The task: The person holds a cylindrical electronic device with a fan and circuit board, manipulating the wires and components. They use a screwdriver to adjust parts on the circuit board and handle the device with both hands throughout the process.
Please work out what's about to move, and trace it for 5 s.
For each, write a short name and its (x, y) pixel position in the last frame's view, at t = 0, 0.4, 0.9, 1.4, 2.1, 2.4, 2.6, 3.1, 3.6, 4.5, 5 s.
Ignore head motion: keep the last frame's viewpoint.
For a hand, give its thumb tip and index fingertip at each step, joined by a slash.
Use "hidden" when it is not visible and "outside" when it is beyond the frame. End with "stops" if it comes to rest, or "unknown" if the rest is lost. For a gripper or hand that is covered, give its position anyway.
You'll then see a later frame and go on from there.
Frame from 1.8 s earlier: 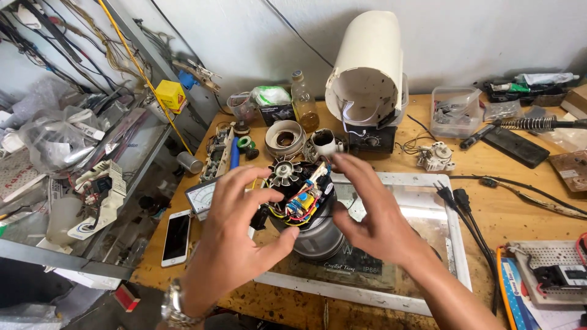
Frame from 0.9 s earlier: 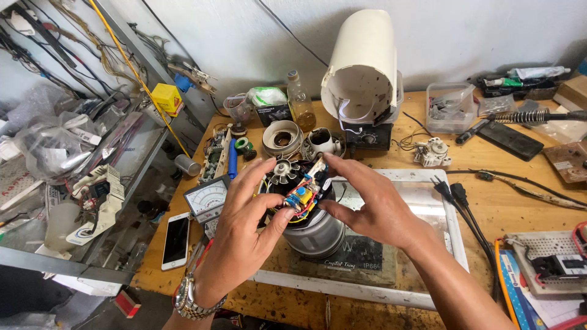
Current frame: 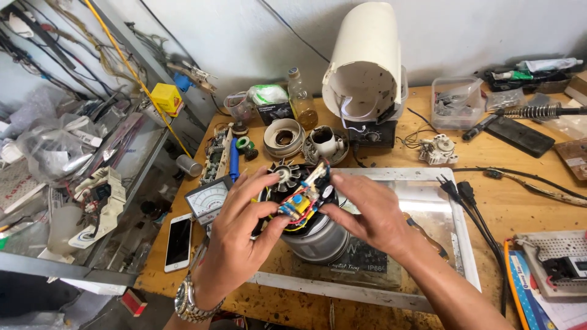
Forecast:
circuit board with yellow components and wires: (305, 195) (302, 193) (293, 200) (290, 201) (286, 197) (287, 195) (287, 199) (283, 196) (284, 198) (275, 194) (275, 194)
left hand: (286, 221)/(278, 214) (281, 221)/(273, 211) (266, 225)/(267, 214) (293, 241)/(266, 213) (288, 241)/(240, 202) (293, 228)/(240, 194) (289, 228)/(238, 195) (283, 231)/(245, 185) (285, 232)/(242, 191) (291, 227)/(243, 194) (293, 226)/(244, 199)
right hand: (322, 210)/(338, 175) (320, 207)/(328, 177) (316, 213)/(321, 184) (315, 213)/(321, 182) (310, 216)/(316, 178) (310, 216)/(317, 185) (329, 200)/(320, 182) (327, 207)/(314, 182) (320, 214)/(313, 183) (317, 188)/(316, 169) (320, 183)/(318, 167)

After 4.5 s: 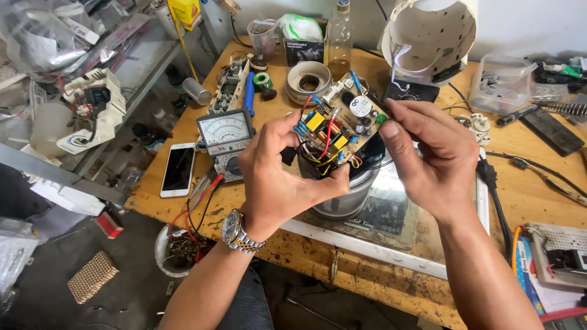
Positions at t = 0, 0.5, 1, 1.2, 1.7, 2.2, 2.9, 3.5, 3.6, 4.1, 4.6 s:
circuit board with yellow components and wires: (340, 123) (340, 122) (342, 124) (343, 124) (345, 126) (342, 131) (342, 130) (344, 133) (346, 136) (349, 141) (346, 142)
left hand: (342, 166)/(297, 117) (347, 165)/(300, 122) (345, 163)/(300, 122) (343, 161)/(301, 121) (348, 166)/(302, 124) (349, 167)/(302, 127) (345, 171)/(300, 126) (346, 182)/(296, 126) (346, 179)/(298, 131) (346, 177)/(304, 137) (342, 179)/(302, 138)
right hand: (383, 128)/(387, 106) (387, 124)/(389, 104) (373, 149)/(375, 142) (373, 149)/(377, 142) (369, 144)/(379, 143) (372, 152)/(378, 145) (384, 150)/(392, 144) (375, 158)/(379, 150) (379, 159)/(383, 152) (382, 164)/(385, 152) (387, 160)/(386, 152)

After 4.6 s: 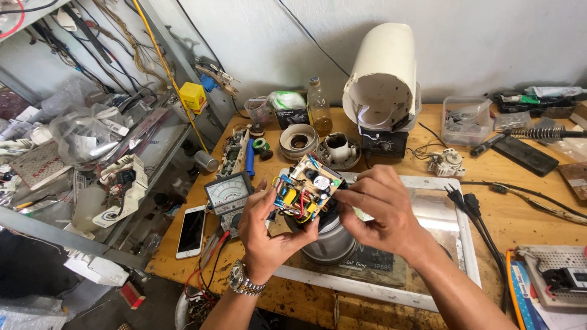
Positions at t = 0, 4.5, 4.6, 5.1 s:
circuit board with yellow components and wires: (307, 190) hidden (332, 197) (318, 195)
thin blue-handled tool: hidden (448, 197) (437, 220) (372, 247)
right hand: (341, 200)/(338, 194) (417, 205)/(393, 193) (404, 219)/(387, 205) (350, 245)/(353, 234)

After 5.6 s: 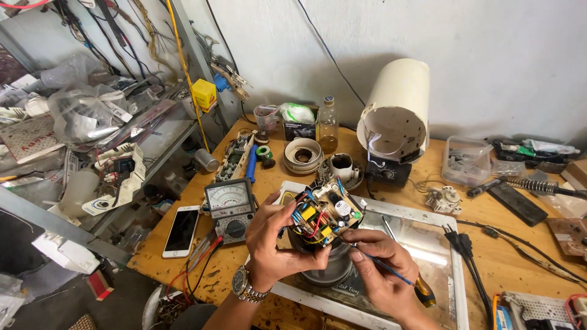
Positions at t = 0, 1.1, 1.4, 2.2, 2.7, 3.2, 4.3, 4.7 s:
thin blue-handled tool: (376, 262) (380, 262) (380, 261) (379, 258) (378, 259) (374, 267) (395, 260) (422, 257)
right hand: (358, 254)/(362, 250) (353, 256)/(360, 254) (358, 250)/(366, 253) (358, 249)/(367, 252) (359, 250)/(366, 252) (354, 251)/(359, 251) (363, 247)/(362, 239) (403, 260)/(397, 282)

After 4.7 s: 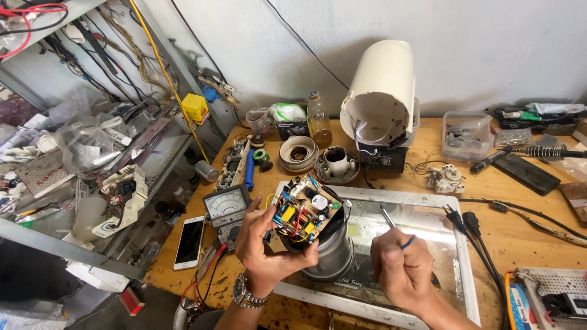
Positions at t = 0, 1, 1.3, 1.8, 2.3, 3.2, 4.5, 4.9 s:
thin blue-handled tool: (406, 243) (368, 241) (363, 234) (365, 236) (364, 239) (358, 272) (330, 271) (333, 269)
right hand: (386, 249)/(386, 271) (371, 245)/(362, 242) (360, 243)/(351, 234) (355, 241)/(355, 248) (355, 241)/(360, 248) (346, 268)/(355, 268) (323, 266)/(333, 265) (327, 264)/(334, 263)

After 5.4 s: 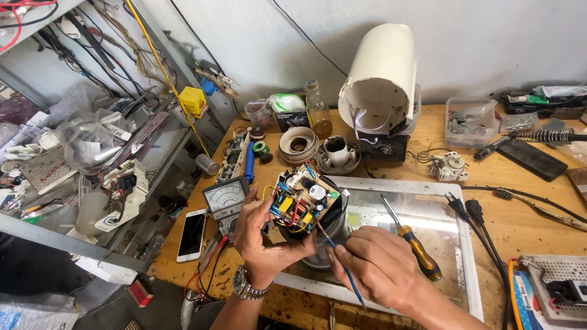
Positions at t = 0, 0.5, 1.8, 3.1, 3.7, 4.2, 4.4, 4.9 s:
thin blue-handled tool: (341, 263) (338, 259) (346, 260) (351, 248) (360, 240) (361, 241) (359, 242) (365, 241)
right hand: (330, 255)/(342, 253) (328, 249)/(335, 255) (332, 256)/(340, 253) (339, 248)/(347, 246) (349, 241)/(352, 237) (347, 243)/(356, 239) (347, 242)/(354, 239) (349, 247)/(358, 247)

